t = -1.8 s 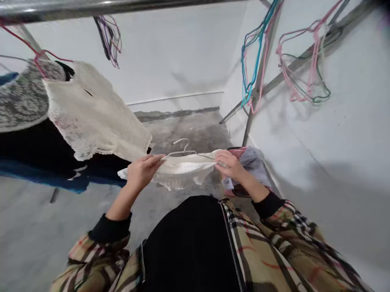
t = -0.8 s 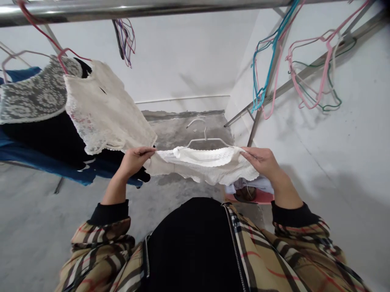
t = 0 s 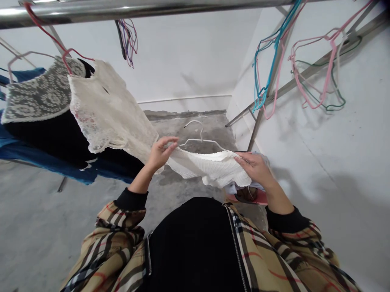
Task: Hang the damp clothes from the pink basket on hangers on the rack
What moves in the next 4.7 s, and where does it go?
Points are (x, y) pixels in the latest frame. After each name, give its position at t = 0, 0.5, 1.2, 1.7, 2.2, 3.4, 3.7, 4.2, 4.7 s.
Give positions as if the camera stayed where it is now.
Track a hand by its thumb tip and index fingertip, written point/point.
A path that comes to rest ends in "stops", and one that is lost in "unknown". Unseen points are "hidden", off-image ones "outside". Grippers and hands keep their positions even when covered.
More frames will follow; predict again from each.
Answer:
white sleeveless top: (204, 166) (204, 164) (187, 161) (195, 174) (200, 183) (184, 172) (180, 178) (183, 180) (179, 173)
white wire hanger: (202, 140) (202, 134) (183, 136) (193, 163) (196, 162) (218, 149) (219, 166) (232, 173) (222, 188)
left hand: (175, 143)/(177, 140) (179, 142)/(180, 138) (189, 156)/(189, 154) (184, 164)/(186, 166) (180, 161)/(182, 152) (182, 161)/(185, 158) (179, 160)/(180, 157) (177, 163)/(181, 165) (180, 157)/(178, 160)
right hand: (236, 159)/(230, 156) (232, 157)/(227, 155) (211, 164)/(205, 157) (202, 164)/(199, 164) (207, 164)/(204, 169) (241, 154)/(231, 153) (228, 163)/(226, 173) (249, 152)/(241, 160) (231, 174)/(226, 178)

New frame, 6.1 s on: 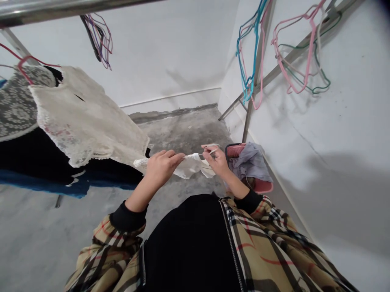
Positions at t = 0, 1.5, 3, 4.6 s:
white sleeveless top: (189, 165) (189, 165) (191, 158) (131, 114)
white wire hanger: (198, 156) (185, 151) (191, 131) hidden
left hand: (181, 159)/(182, 157) (160, 161)/(162, 159) (142, 153)/(139, 147) unknown
right hand: (205, 153)/(203, 153) (224, 161)/(217, 155) (227, 147)/(225, 148) (238, 183)/(236, 180)

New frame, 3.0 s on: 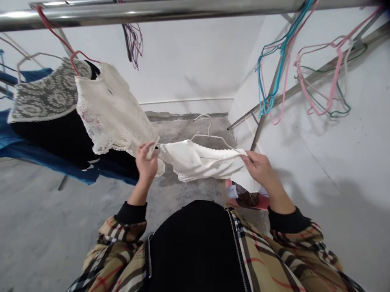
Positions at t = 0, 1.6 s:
white sleeveless top: (201, 162) (152, 112)
lavender-grey garment: (236, 190) (263, 174)
right hand: (242, 157)/(238, 158) (243, 195)/(241, 192)

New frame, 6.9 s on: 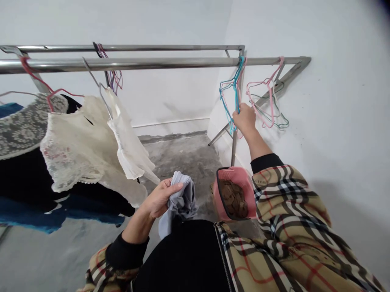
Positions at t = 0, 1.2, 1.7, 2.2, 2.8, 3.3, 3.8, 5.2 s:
lavender-grey garment: (181, 199) (172, 186) (174, 187) (181, 189) (186, 191) (181, 190) (181, 196) (191, 187)
teal blue wire hanger: (235, 93) hidden (204, 190) (205, 188) (211, 179) (210, 169) (197, 176) (191, 168)
left hand: (185, 184)/(183, 188) (167, 167)/(168, 164) (174, 170)/(173, 168) (183, 179)/(181, 178) (179, 180)/(175, 183) (175, 176)/(171, 181) (168, 183)/(162, 185) (168, 178)/(167, 179)

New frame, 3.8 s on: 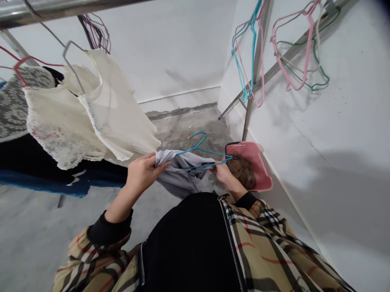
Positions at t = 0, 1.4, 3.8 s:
lavender-grey garment: (186, 172) (193, 164) (145, 92)
teal blue wire hanger: (200, 152) (192, 146) hidden
left hand: (167, 161)/(162, 163) (168, 156)/(167, 157) (219, 174)/(221, 172)
right hand: (211, 162)/(212, 163) (212, 154)/(218, 160) unknown

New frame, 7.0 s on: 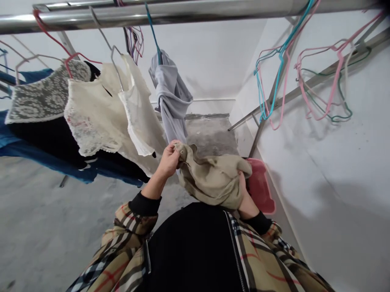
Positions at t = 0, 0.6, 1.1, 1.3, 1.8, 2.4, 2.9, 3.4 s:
khaki garment: (213, 178) (194, 184) (211, 178) (211, 180) (191, 179) (183, 184) (188, 173) (185, 172)
light blue plastic hanger: hidden hidden hidden hidden (272, 80) (273, 64) (217, 157) (317, 210)
left hand: (184, 146)/(182, 148) (201, 166)/(200, 158) (193, 184)/(189, 183) (186, 171)/(186, 173) (185, 157)/(181, 158) (185, 160)/(181, 160) (181, 145)/(175, 149) (184, 145)/(178, 148)

